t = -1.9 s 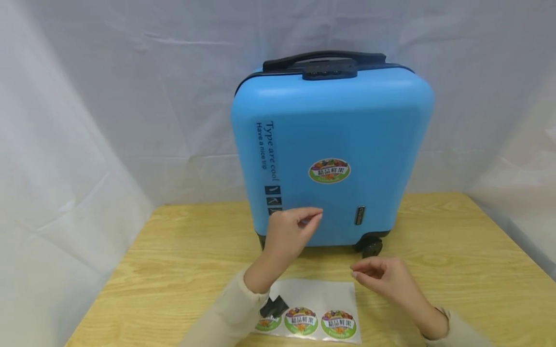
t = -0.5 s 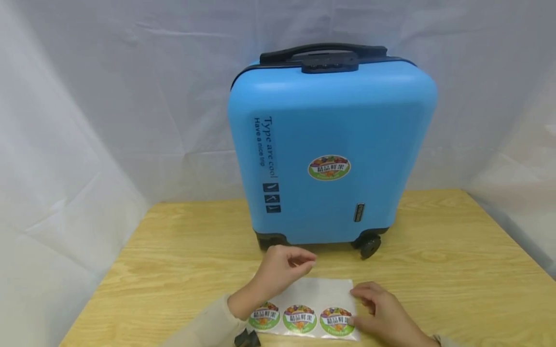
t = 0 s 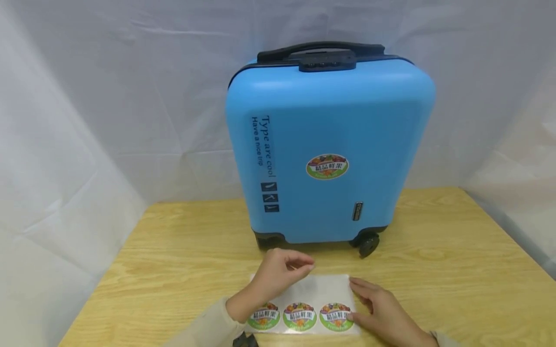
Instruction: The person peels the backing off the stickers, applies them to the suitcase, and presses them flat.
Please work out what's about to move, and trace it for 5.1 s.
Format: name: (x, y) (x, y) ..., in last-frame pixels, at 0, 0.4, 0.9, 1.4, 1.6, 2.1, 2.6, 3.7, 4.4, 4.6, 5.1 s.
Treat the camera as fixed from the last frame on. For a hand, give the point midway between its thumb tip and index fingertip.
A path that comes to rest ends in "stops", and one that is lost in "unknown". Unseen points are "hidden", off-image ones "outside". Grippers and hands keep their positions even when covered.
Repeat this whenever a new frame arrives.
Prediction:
white sticker backing sheet: (304, 303) (303, 302) (304, 301) (297, 263) (295, 263) (297, 266) stops
oval fruit sticker: (336, 317) (336, 313) (337, 309) (341, 295) (342, 296) (340, 295) (342, 294) (339, 293) stops
left hand: (307, 262) (309, 266) (311, 267) (323, 283) (329, 289) (330, 292) (331, 294) stops

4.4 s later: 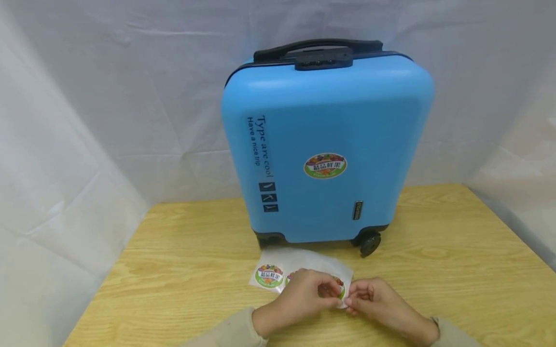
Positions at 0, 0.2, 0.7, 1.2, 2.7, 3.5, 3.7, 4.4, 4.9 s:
white sticker backing sheet: (301, 265) (301, 265) (301, 265) (302, 266) (308, 263) (308, 261) (308, 261) (304, 279) (304, 283)
oval fruit sticker: (339, 290) (338, 290) (338, 289) (336, 290) (322, 286) (314, 281) (312, 280) (310, 277) (313, 273)
left hand: (334, 295) (334, 296) (333, 296) (330, 295) (307, 280) (297, 274) (294, 274) (288, 271) (291, 267)
right hand: (335, 298) (335, 298) (334, 299) (335, 302) (338, 294) (339, 293) (339, 293) (338, 295) (343, 288)

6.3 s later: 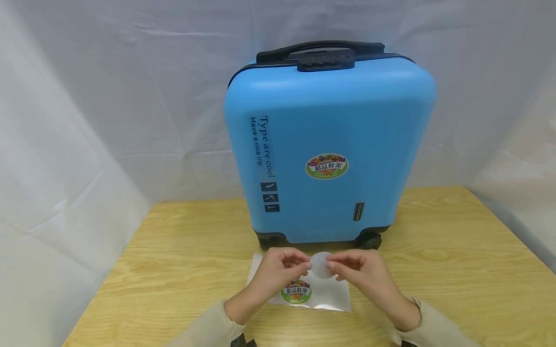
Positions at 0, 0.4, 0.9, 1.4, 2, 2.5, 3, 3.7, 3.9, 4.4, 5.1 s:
oval fruit sticker: (322, 264) (323, 264) (322, 258) (316, 257) (320, 258) (323, 259) (324, 261) (323, 259) (322, 258) (322, 256) (322, 249)
left hand: (304, 261) (307, 261) (313, 263) (315, 264) (301, 260) (295, 257) (299, 259) (299, 258) (299, 256) (298, 255) (296, 248)
right hand: (318, 260) (317, 257) (315, 255) (317, 256) (325, 256) (328, 257) (329, 258) (329, 257) (329, 256) (328, 254) (327, 247)

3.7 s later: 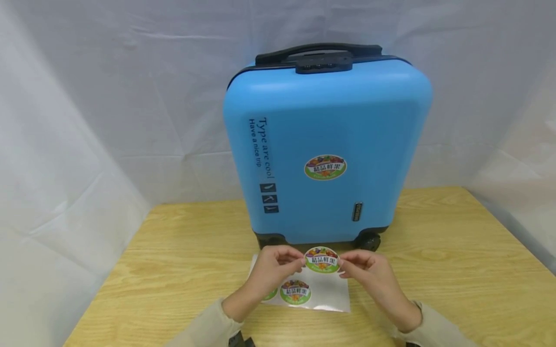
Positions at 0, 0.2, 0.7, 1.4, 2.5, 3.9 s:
oval fruit sticker: (322, 259) (321, 259) (321, 257) (321, 250) (323, 232) (325, 206)
left hand: (299, 258) (298, 257) (297, 255) (295, 248) (298, 234) (300, 209)
right hand: (328, 258) (328, 257) (328, 255) (327, 247) (331, 231) (334, 202)

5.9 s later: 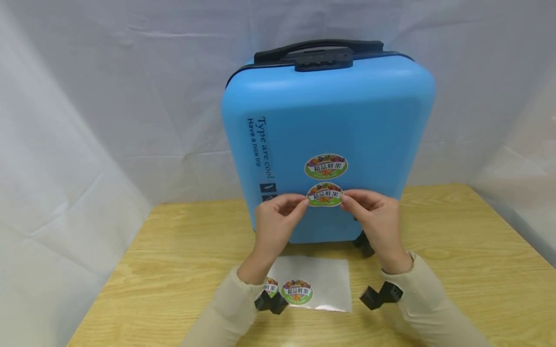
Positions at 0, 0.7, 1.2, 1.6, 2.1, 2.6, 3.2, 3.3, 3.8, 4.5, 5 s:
left hand: (300, 200) (302, 198) (302, 198) (302, 198) (300, 197) (299, 197) (299, 197) (299, 197) (299, 197) (300, 195) (310, 189)

